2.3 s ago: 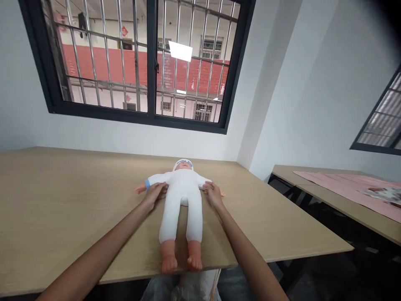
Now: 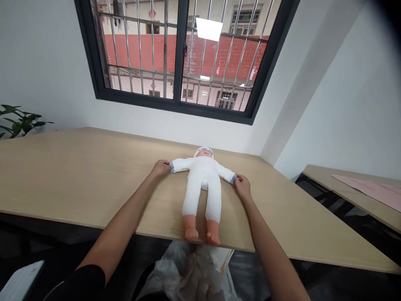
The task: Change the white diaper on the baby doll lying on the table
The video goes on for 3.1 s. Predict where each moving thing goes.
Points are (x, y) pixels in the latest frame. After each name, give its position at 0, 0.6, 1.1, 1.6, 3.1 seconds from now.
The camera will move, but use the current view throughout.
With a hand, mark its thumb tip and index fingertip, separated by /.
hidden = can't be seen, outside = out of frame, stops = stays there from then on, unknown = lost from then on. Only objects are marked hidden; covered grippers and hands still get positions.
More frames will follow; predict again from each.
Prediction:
right hand: (236, 177)/(234, 175) (234, 177)/(234, 176) (237, 177)/(236, 177) (239, 176)/(239, 176) (229, 182)/(232, 176)

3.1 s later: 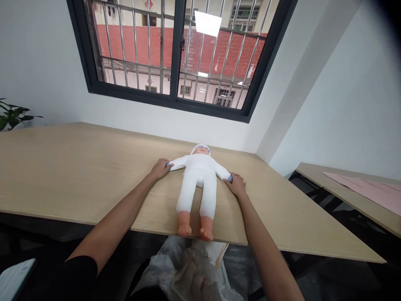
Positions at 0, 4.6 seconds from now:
baby doll in white suit: (200, 174) (195, 160)
white diaper: (190, 272) (299, 191)
left hand: (174, 165)/(170, 168) (193, 148)/(219, 154)
right hand: (225, 178)/(228, 173) (282, 182)/(281, 176)

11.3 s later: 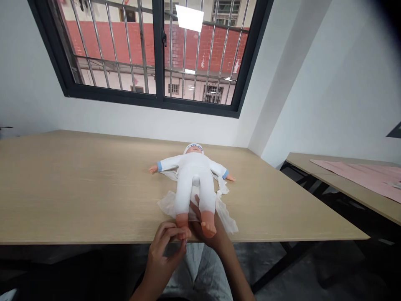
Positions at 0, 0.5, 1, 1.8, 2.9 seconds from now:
left hand: (183, 242)/(186, 238) (189, 237)/(195, 214) (165, 222)/(178, 208) (158, 220)/(173, 208) (159, 216)/(171, 203)

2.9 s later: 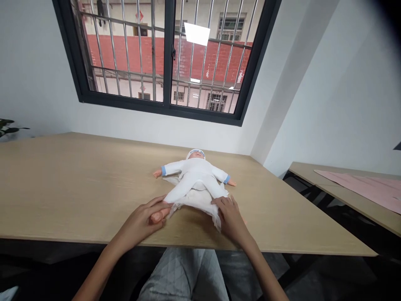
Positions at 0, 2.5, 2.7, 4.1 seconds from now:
white diaper: (197, 200) (203, 180) (203, 180) (201, 183)
left hand: (162, 218)/(173, 206) (194, 173)/(195, 173) (195, 171)/(195, 168) (193, 172)/(194, 169)
right hand: (223, 211)/(211, 206) (217, 173)/(216, 170) unknown

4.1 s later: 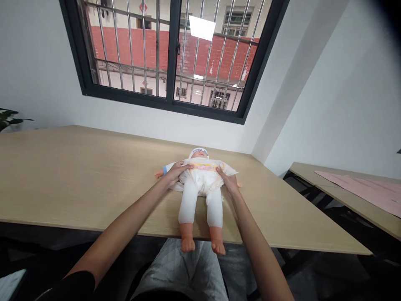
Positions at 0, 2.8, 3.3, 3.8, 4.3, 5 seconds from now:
left hand: (195, 167)/(196, 164) (194, 169)/(191, 171) (189, 169)/(185, 174) (188, 173)/(185, 176) (179, 164)/(180, 166) (224, 168)/(223, 170)

